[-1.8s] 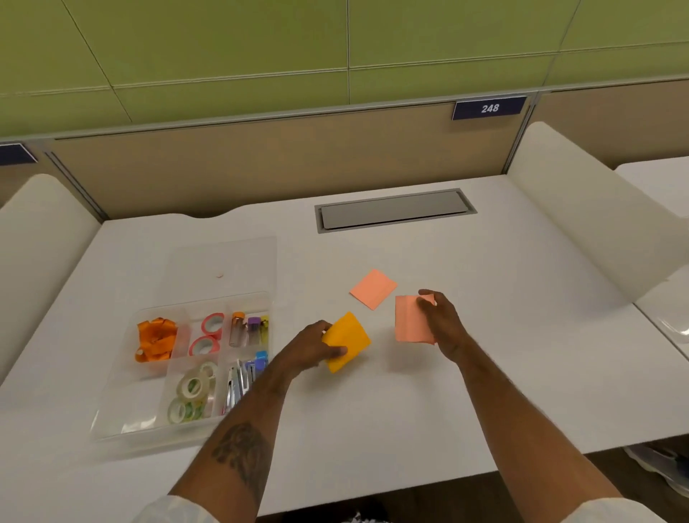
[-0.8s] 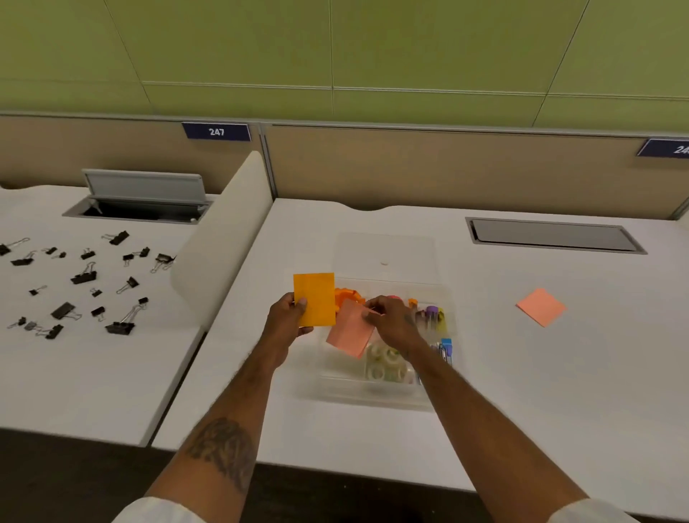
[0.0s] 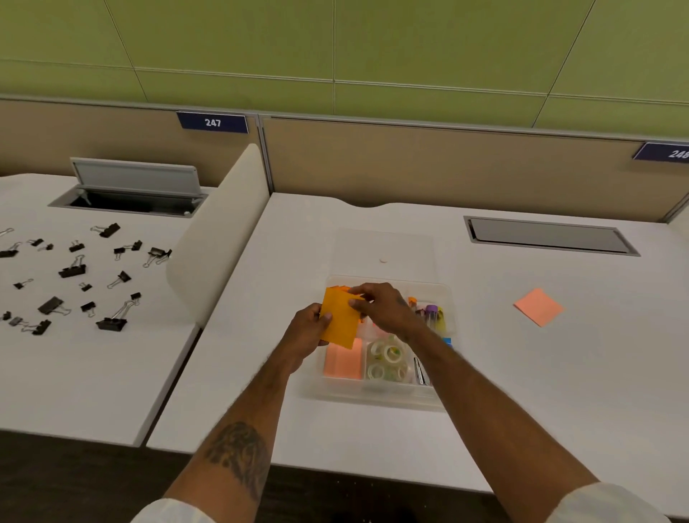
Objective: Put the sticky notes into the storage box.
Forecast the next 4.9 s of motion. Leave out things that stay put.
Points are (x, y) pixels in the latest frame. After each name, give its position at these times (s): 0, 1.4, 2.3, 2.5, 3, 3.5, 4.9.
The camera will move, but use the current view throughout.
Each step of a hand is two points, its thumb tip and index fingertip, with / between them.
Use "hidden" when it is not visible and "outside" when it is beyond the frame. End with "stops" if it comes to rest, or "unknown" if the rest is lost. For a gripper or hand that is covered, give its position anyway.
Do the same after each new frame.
yellow-orange sticky note pad: (340, 317) (348, 358) (348, 358) (348, 358) (348, 358) (348, 358) hidden
pink sticky note pad: (538, 306) (538, 306) (538, 306) (534, 305) (531, 321) (533, 304) (344, 358)
left hand: (331, 311)/(331, 310) (373, 349)/(354, 300) (471, 310)/(442, 286) (470, 310)/(445, 283) (468, 311)/(444, 283) (463, 308)/(436, 282) (352, 388)/(319, 321)
right hand: (351, 298)/(351, 289) (409, 317)/(409, 302) (542, 316)/(551, 304) (535, 316)/(550, 298) (532, 328)/(560, 317) (549, 305)/(555, 301) (354, 342)/(350, 332)

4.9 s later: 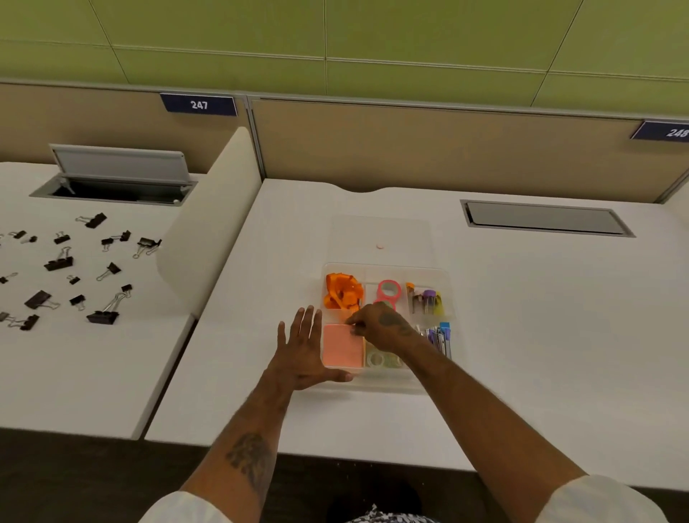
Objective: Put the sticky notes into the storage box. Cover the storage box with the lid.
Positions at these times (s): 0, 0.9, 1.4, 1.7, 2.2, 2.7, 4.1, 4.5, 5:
clear plastic lid: (380, 246) (380, 246) (380, 246) (380, 246) (390, 213) (388, 232) (386, 315) (385, 316) (386, 321)
left hand: (351, 375)/(316, 309) (364, 268)/(336, 240) (351, 222)/(327, 222) (354, 224)/(332, 230) (344, 185)/(330, 197) (323, 222)/(321, 215) (317, 302)/(315, 309) (314, 301)/(321, 310) (325, 255)/(324, 277)
right hand: (352, 329)/(349, 320) (420, 258)/(434, 242) (417, 235)/(428, 236) (416, 231)/(425, 237) (452, 196)/(451, 210) (463, 230)/(459, 227) (461, 311)/(448, 326) (458, 304)/(449, 316) (452, 262)/(444, 279)

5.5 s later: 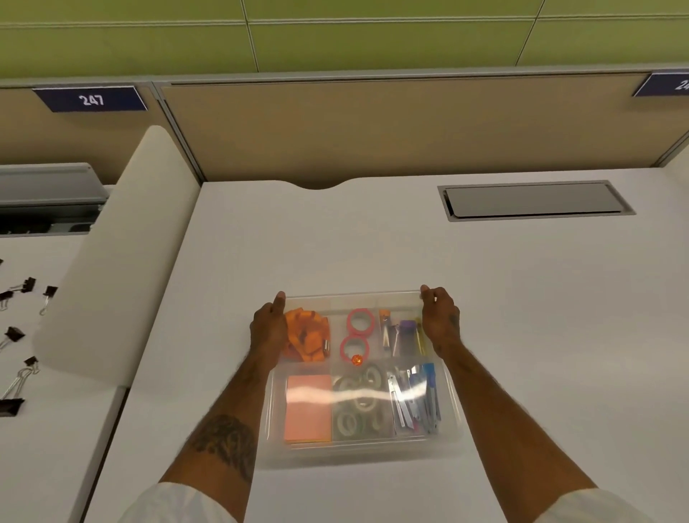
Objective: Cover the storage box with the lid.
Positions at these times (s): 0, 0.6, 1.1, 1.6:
left hand: (278, 294)/(286, 317) (268, 347)/(273, 371) (263, 380)/(276, 411) (264, 375)/(269, 394)
right hand: (428, 288)/(425, 300) (439, 327)/(437, 342) (458, 362)/(444, 383) (458, 359)/(444, 378)

